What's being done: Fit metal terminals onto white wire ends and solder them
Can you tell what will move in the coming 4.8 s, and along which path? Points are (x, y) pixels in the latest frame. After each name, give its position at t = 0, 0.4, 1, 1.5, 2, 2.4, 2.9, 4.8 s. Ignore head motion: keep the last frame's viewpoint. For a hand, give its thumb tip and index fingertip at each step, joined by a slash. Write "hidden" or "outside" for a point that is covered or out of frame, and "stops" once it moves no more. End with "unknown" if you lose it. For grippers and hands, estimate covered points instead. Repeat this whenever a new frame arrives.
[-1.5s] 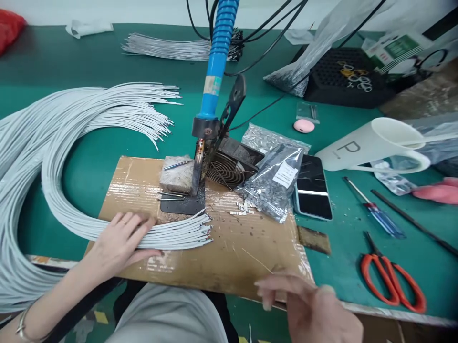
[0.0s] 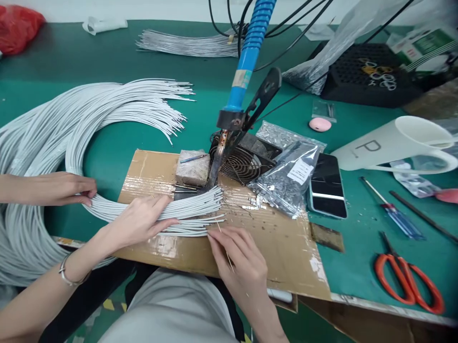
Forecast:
thin solder wire: (226, 251) (225, 253) (277, 249) (292, 253) (308, 258) (320, 262) (316, 254) hidden
left hand: (176, 218)/(169, 207) (175, 211)/(169, 203) (168, 223)/(158, 203) (172, 244)/(171, 255) (167, 241)/(170, 244) (171, 221)/(172, 217) (182, 239)/(189, 231) (159, 240)/(157, 250)
right hand: (214, 236)/(208, 233) (212, 233)/(208, 229) (266, 239)/(255, 240) (338, 311)/(268, 306) (393, 295)/(309, 295) (341, 253)/(299, 257) (338, 253)/(300, 259) unknown

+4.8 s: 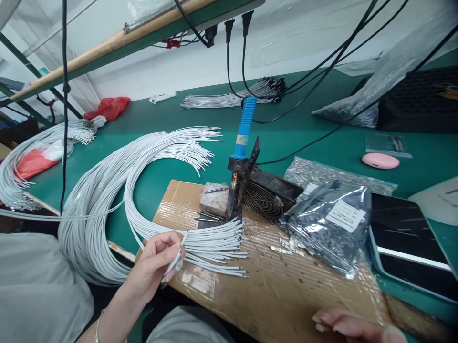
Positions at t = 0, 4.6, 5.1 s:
single white wire: (136, 235) (137, 248) (130, 248)
left hand: (180, 246)/(178, 258) (190, 260)/(195, 266) (187, 258)/(185, 270)

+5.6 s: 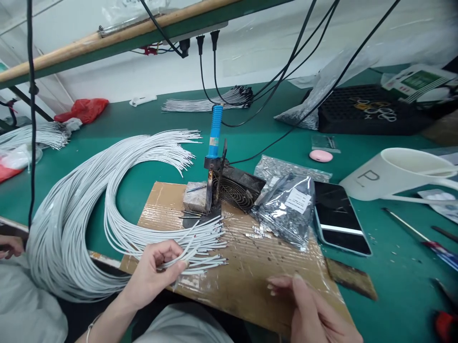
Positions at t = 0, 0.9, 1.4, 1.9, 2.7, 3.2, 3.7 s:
single white wire: (118, 248) (116, 245) (102, 261) (103, 276) (122, 264) stops
red-handled scissors: (448, 319) hidden hidden hidden outside outside outside
left hand: (187, 258)/(180, 267) (189, 243)/(186, 243) (168, 257)/(170, 274) (169, 310)/(175, 309) (178, 320)/(186, 326) (173, 319)/(189, 320) (180, 315)/(182, 332)

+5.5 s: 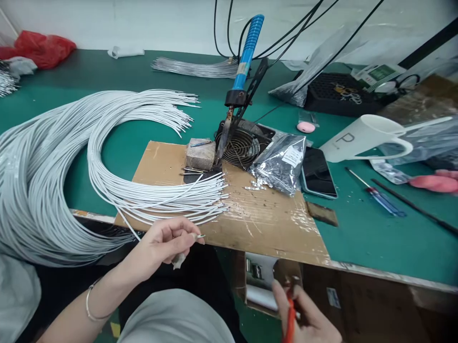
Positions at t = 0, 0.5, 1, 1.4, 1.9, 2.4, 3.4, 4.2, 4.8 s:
bundle of white wires: (94, 155) (94, 155) (101, 145) (103, 141) (108, 137) (109, 135) (121, 123) stops
single white wire: (120, 212) (125, 206) (139, 194) hidden hidden hidden (132, 184) (140, 179) (140, 182)
red-handled scissors: (290, 313) (344, 275) (414, 226) stops
thin solder wire: hidden hidden (350, 232) (296, 222) (284, 212) (290, 224) hidden hidden (247, 206)
left hand: (198, 233)/(200, 242) (210, 230)/(208, 240) (207, 212)/(211, 192) (193, 217)/(208, 201) (196, 202)/(204, 184) (197, 200)/(204, 174) (208, 218)/(207, 213) (221, 204)/(207, 219) (220, 212)/(216, 218)

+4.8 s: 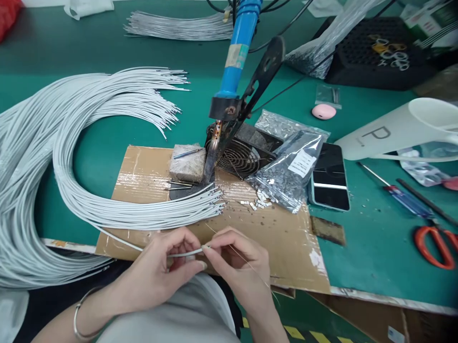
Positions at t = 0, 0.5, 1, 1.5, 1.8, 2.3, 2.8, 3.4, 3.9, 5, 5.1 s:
single white wire: (102, 231) (106, 228) (107, 228) (107, 229) (106, 229) (99, 234) (110, 228) (102, 230) (113, 227) (104, 227) (103, 227)
thin solder wire: (236, 251) (239, 246) (237, 256) (240, 263) (239, 261) (261, 283) (240, 259) (246, 256) (229, 253) (290, 237) (292, 241)
left hand: (204, 257)/(200, 259) (196, 239)/(195, 255) (195, 241)/(195, 257) (197, 244)/(196, 261) (198, 248)/(197, 264) (198, 251)/(202, 261) (196, 246)/(199, 261) (198, 246)/(204, 255) (202, 232)/(198, 246) (200, 226)/(191, 232) (200, 224)/(191, 231)
right hand: (203, 246)/(206, 253) (221, 231)/(214, 232) (205, 242)/(201, 241) (207, 247)/(203, 249) (208, 249)/(206, 254) (210, 252)/(206, 260) (208, 240)/(208, 251) (210, 242)/(209, 249) (209, 240)/(209, 244) (253, 209)/(250, 220) (252, 204)/(250, 205)

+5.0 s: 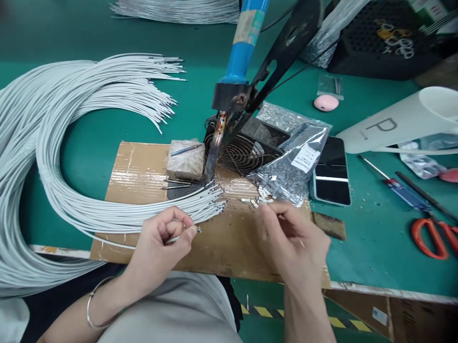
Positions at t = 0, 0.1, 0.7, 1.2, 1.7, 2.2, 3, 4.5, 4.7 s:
thin solder wire: (295, 238) (296, 241) (286, 234) (245, 247) (246, 247) (244, 246) (246, 250) (249, 248) (248, 246)
small metal terminal: (254, 203) (250, 200) (249, 218) (206, 235) (205, 236) (204, 237) (208, 236) (205, 230) (205, 228)
right hand: (255, 208)/(252, 220) (254, 202)/(251, 203) (247, 211)/(252, 212) (209, 232)/(206, 233) (208, 234)/(206, 234) (208, 234)/(207, 236) (209, 235)/(208, 234) (208, 226)/(205, 229) (209, 225)/(206, 228)

